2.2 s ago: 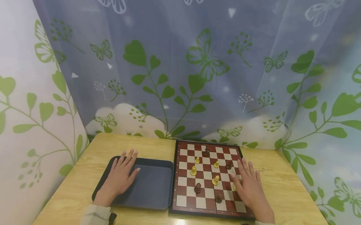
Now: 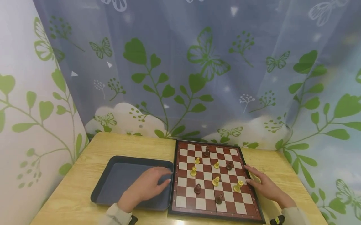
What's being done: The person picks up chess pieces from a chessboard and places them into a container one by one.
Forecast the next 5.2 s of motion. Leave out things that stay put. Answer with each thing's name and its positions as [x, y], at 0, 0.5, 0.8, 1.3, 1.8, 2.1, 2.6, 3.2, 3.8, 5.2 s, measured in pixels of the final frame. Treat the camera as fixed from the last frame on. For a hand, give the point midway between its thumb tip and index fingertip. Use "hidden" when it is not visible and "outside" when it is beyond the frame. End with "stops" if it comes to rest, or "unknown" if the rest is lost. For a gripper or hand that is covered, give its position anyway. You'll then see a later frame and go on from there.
left hand: [173, 174] [184, 179] [187, 180] [189, 182] [189, 182] [189, 183] [190, 184] [194, 185] [198, 187] [200, 185]

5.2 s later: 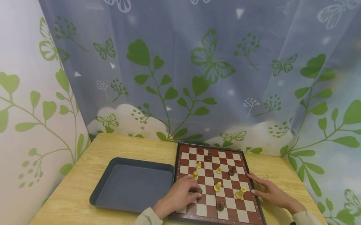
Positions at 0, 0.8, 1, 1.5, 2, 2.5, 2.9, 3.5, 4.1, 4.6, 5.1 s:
dark brown chess piece: [199, 194] [199, 194] [199, 195] [199, 195] [199, 195] [199, 195] [199, 194] [199, 191] [194, 188] [185, 185] [173, 185]
left hand: [201, 189] [201, 189] [201, 189] [201, 189] [201, 189] [201, 189] [200, 190] [200, 185] [195, 182] [188, 181] [176, 180]

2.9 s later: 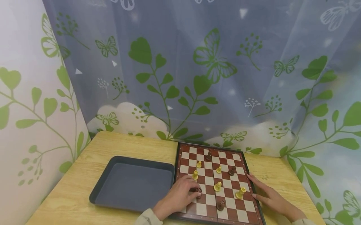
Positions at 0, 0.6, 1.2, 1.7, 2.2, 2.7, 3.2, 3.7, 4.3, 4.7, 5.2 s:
dark brown chess piece: [199, 194] [199, 191] [194, 187] [186, 185] [173, 184] [165, 183] [155, 182] [147, 181] [142, 181] [139, 179] [137, 179]
left hand: [200, 189] [201, 185] [195, 182] [188, 180] [176, 180] [168, 179] [158, 178] [152, 177] [147, 176] [145, 176] [143, 172]

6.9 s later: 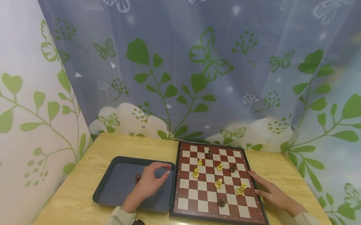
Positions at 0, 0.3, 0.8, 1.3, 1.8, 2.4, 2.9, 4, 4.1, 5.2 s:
left hand: [172, 167] [180, 166] [190, 165] [194, 166] [197, 164] [197, 167] [197, 169] [198, 163] [198, 163] [194, 166]

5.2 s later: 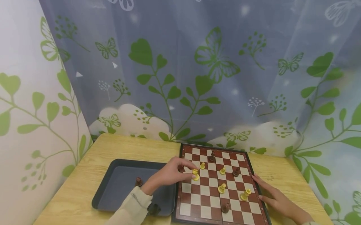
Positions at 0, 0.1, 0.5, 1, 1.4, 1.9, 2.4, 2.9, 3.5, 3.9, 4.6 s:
yellow chess rook: [195, 175] [194, 175] [188, 175] [178, 178] [163, 181] [151, 183] [145, 184] [145, 184] [144, 183] [142, 191] hidden
left hand: [197, 171] [196, 170] [190, 170] [180, 173] [168, 177] [156, 179] [150, 180] [149, 180] [149, 179] [148, 178] [158, 179]

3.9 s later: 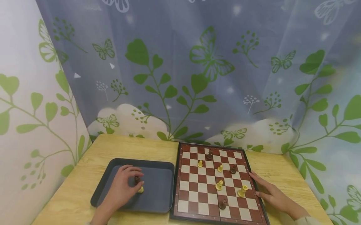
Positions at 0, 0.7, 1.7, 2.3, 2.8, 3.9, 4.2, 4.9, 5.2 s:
left hand: [146, 176] [156, 177] [179, 164] [190, 158] [197, 154] [200, 158] [201, 160] [200, 161] [203, 158]

